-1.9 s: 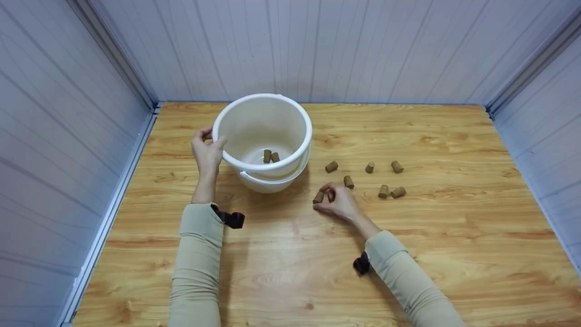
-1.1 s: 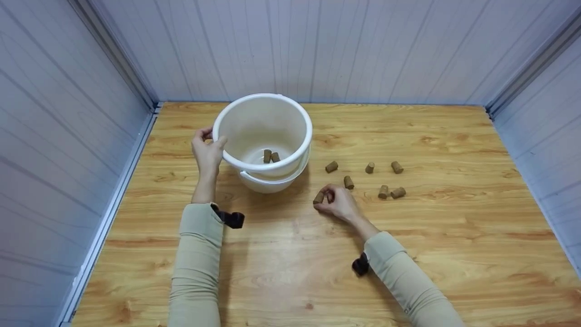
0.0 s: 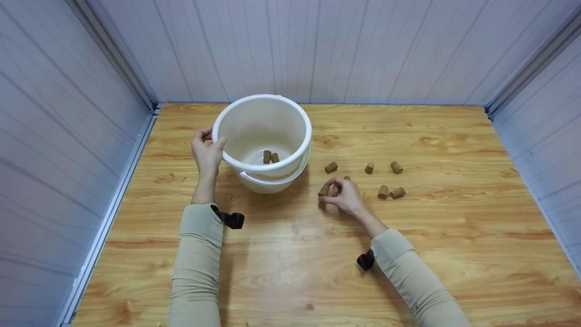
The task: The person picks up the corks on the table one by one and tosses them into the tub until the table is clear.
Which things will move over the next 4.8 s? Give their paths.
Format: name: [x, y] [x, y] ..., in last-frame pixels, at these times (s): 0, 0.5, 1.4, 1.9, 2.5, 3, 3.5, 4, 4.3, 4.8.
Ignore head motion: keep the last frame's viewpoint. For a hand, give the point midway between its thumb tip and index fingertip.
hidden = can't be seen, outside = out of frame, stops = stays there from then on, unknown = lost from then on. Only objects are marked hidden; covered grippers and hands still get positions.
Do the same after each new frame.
brown cork: [324, 190] [324, 184] [312, 162] [301, 143] [283, 127] [277, 123] hidden hidden hidden hidden
right hand: [321, 191] [319, 185] [308, 163] [296, 143] [279, 128] [273, 124] [275, 120] [283, 121] [293, 126] [311, 137]

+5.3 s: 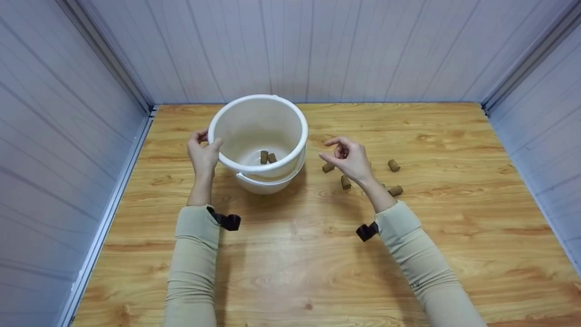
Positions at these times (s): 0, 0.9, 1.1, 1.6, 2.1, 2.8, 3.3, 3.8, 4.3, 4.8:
brown cork: [346, 183] [346, 183] [346, 183] [346, 183] [345, 181] [345, 181] [342, 180] [341, 176] [332, 171] [319, 163]
right hand: [321, 149] [337, 169] [340, 173] [341, 177] [342, 178] [341, 179] [340, 178] [337, 175] [328, 169] [317, 161]

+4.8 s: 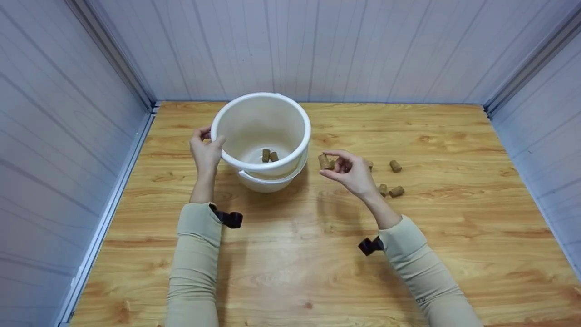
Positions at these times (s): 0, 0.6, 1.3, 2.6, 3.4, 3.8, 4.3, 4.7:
brown cork: [324, 162] [302, 148] [279, 132] hidden hidden hidden hidden hidden
right hand: [320, 160] [298, 147] [274, 131] [276, 124] [314, 136] [328, 151] [341, 171] [361, 184]

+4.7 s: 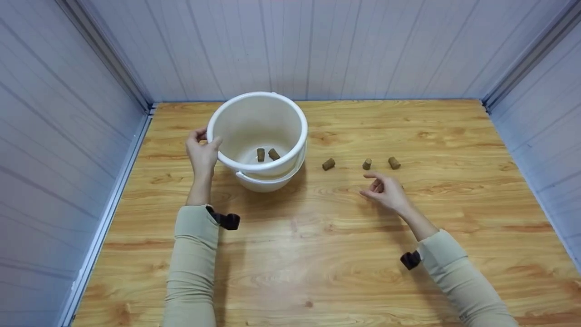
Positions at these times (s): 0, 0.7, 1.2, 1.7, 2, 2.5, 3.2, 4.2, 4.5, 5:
brown cork: [396, 188] [396, 188] [396, 188] [396, 188] [396, 187] [396, 188] [394, 185] [373, 175] [365, 171] [349, 159]
right hand: [360, 182] [382, 190] [393, 187] [392, 186] [391, 186] [391, 186] [389, 185] [369, 175] [361, 170] [345, 159]

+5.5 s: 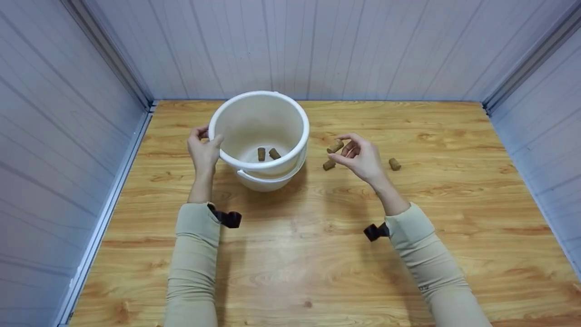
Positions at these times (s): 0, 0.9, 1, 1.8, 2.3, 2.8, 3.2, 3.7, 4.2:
brown cork: [335, 146] [300, 130] [297, 127] [278, 118] [274, 138] [271, 158] stops
right hand: [330, 146] [295, 130] [292, 128] [273, 118] [271, 118] [279, 118] [288, 125] [304, 138] [317, 151]

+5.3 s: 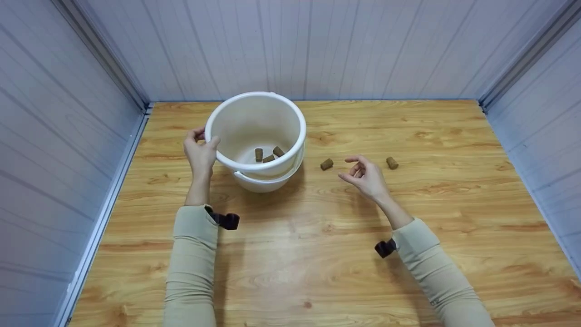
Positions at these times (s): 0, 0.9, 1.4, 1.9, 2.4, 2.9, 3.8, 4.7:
brown cork: [379, 187] [379, 187] [379, 187] [379, 187] [379, 186] [379, 186] [374, 184] [362, 180]
right hand: [339, 166] [365, 173] [374, 177] [377, 182] [377, 184] [376, 184] [372, 183] [360, 178]

